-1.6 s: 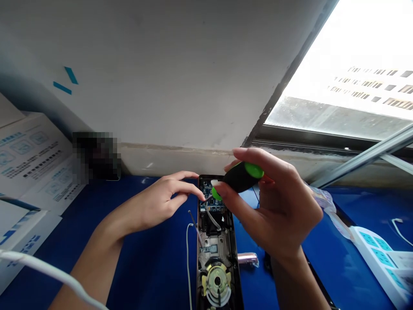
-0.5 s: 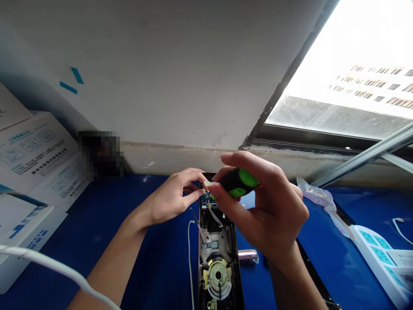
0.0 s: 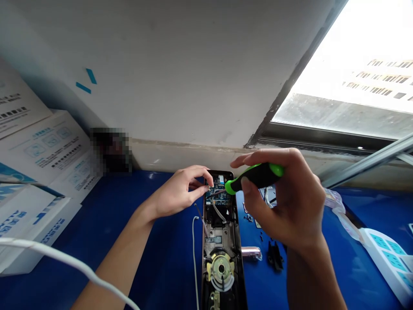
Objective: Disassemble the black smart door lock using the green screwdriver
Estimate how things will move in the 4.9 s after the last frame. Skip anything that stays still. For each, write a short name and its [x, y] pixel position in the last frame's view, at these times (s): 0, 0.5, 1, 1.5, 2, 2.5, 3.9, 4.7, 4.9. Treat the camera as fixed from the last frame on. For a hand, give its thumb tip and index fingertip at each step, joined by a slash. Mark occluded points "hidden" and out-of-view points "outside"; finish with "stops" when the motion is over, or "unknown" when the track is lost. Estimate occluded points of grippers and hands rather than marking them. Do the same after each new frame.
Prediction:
green and black screwdriver: [248, 179] [253, 179] [248, 175] [249, 174] [252, 175] [253, 176] [261, 177] stops
left hand: [210, 187]/[213, 188] [212, 187]/[217, 188] [213, 191]/[220, 187] [210, 187]/[218, 186] [213, 186]/[221, 181] [212, 187]/[220, 179] [208, 181]/[217, 173] stops
right hand: [244, 186]/[242, 163] [241, 186]/[242, 166] [232, 178]/[240, 148] [232, 178]/[243, 146] [232, 176]/[243, 149] [233, 179]/[243, 149] [243, 181]/[256, 139] [250, 180]/[255, 136] [252, 177]/[254, 141]

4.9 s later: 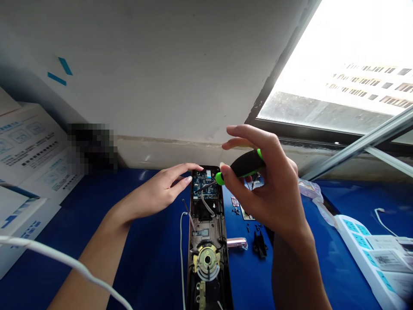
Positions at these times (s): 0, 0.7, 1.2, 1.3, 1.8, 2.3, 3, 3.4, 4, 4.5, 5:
green and black screwdriver: [239, 168] [245, 167] [236, 170] [235, 170] [239, 172] [256, 161] [326, 172] [343, 179] [320, 182] [324, 181] [304, 174]
left hand: [196, 179]/[205, 168] [196, 173]/[202, 173] [197, 173]/[202, 172] [198, 174]/[203, 173] [198, 175]/[204, 173] [195, 185]/[206, 176] [238, 204]/[242, 203] [248, 206]/[240, 211] [237, 200]/[239, 205] [236, 204]/[241, 210] [232, 183]/[232, 177]
right hand: [231, 170]/[230, 133] [237, 173]/[234, 139] [231, 178]/[222, 142] [229, 178]/[223, 141] [226, 172]/[227, 137] [248, 165]/[260, 131] [318, 172]/[338, 136] [331, 180]/[338, 148] [311, 184]/[304, 159] [313, 183]/[308, 160] [293, 177]/[292, 143]

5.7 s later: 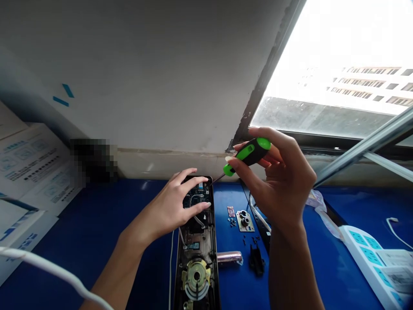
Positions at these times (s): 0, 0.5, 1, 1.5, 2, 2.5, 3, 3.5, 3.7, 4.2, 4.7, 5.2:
green and black screwdriver: [243, 158] [229, 158] [224, 160] [219, 161] [233, 161] [237, 162] stops
right hand: [232, 164]/[250, 130] [221, 168]/[230, 133] [211, 167]/[223, 139] [211, 170]/[213, 136] [221, 168]/[233, 144] [223, 169]/[237, 148] [222, 168]/[236, 148] [223, 167]/[237, 148] [226, 175]/[238, 145] [229, 173]/[239, 142] [227, 174]/[237, 144] [229, 168]/[239, 142]

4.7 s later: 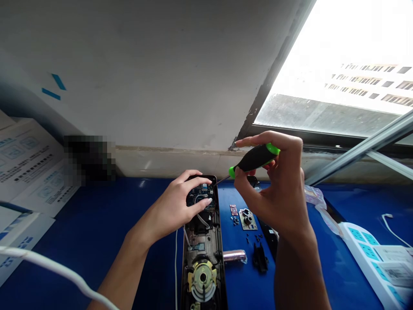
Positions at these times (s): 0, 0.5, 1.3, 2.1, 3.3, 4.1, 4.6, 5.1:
green and black screwdriver: [250, 161] [252, 162] [251, 162] [250, 163] [304, 160] [323, 190] [338, 197] [340, 202]
left hand: [211, 198]/[213, 183] [211, 199]/[213, 183] [211, 199]/[213, 183] [212, 199]/[213, 183] [211, 187]/[213, 186] [258, 226]/[265, 226] [236, 212]/[237, 219] [235, 211]/[236, 218]
right hand: [237, 175]/[251, 144] [239, 169]/[253, 142] [234, 169]/[250, 139] [234, 170]/[250, 133] [285, 162]/[324, 132] [316, 201]/[308, 167] [330, 206]/[324, 176] [333, 212]/[327, 182]

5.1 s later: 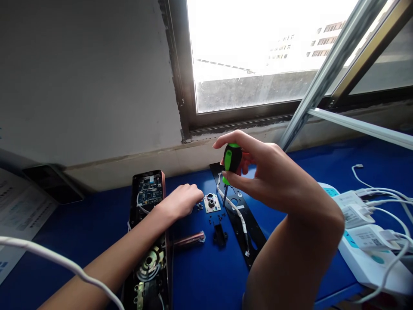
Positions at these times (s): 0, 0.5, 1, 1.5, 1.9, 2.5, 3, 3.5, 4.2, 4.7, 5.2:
green and black screwdriver: [230, 166] [214, 168] [121, 139] [89, 154] [90, 156] [84, 157] [80, 160] [85, 159] [89, 156] [95, 160] [91, 161]
left hand: [192, 200]/[196, 206] [189, 199]/[195, 201] [119, 186]/[129, 177] [122, 184]/[135, 174] [124, 186]/[137, 178] [125, 185]/[136, 175] [138, 190]/[144, 171] [138, 190]/[144, 172] [136, 189]/[144, 171] [134, 192]/[141, 171] [134, 193]/[142, 170]
right hand: [231, 177]/[214, 151] [214, 180]/[197, 151] [120, 146]/[119, 98] [96, 166]/[73, 131] [99, 168]/[70, 135] [93, 168]/[60, 138] [91, 169]/[52, 142] [90, 169]/[63, 143] [102, 170]/[67, 135] [106, 168]/[72, 145] [105, 169]/[63, 140]

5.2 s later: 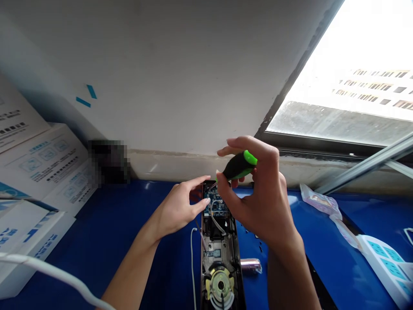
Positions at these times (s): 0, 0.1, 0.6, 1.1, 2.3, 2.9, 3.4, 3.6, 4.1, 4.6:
green and black screwdriver: [234, 169] [235, 169] [237, 168] [237, 167] [240, 168] [238, 168] [242, 170] [244, 172] [260, 168] [314, 168]
left hand: [212, 199]/[214, 175] [212, 199]/[214, 175] [212, 200]/[214, 175] [213, 200]/[214, 175] [213, 201]/[215, 175] [214, 200]/[215, 175] [213, 200]/[214, 176] [212, 201]/[213, 175] [213, 203]/[212, 174] [232, 205]/[236, 187]
right hand: [228, 177]/[230, 143] [229, 180]/[231, 140] [231, 177]/[232, 140] [228, 173]/[230, 137] [235, 173]/[230, 138] [231, 177]/[228, 141] [232, 174]/[235, 141] [238, 173]/[237, 139] [252, 178]/[265, 137] [297, 174]/[344, 130]

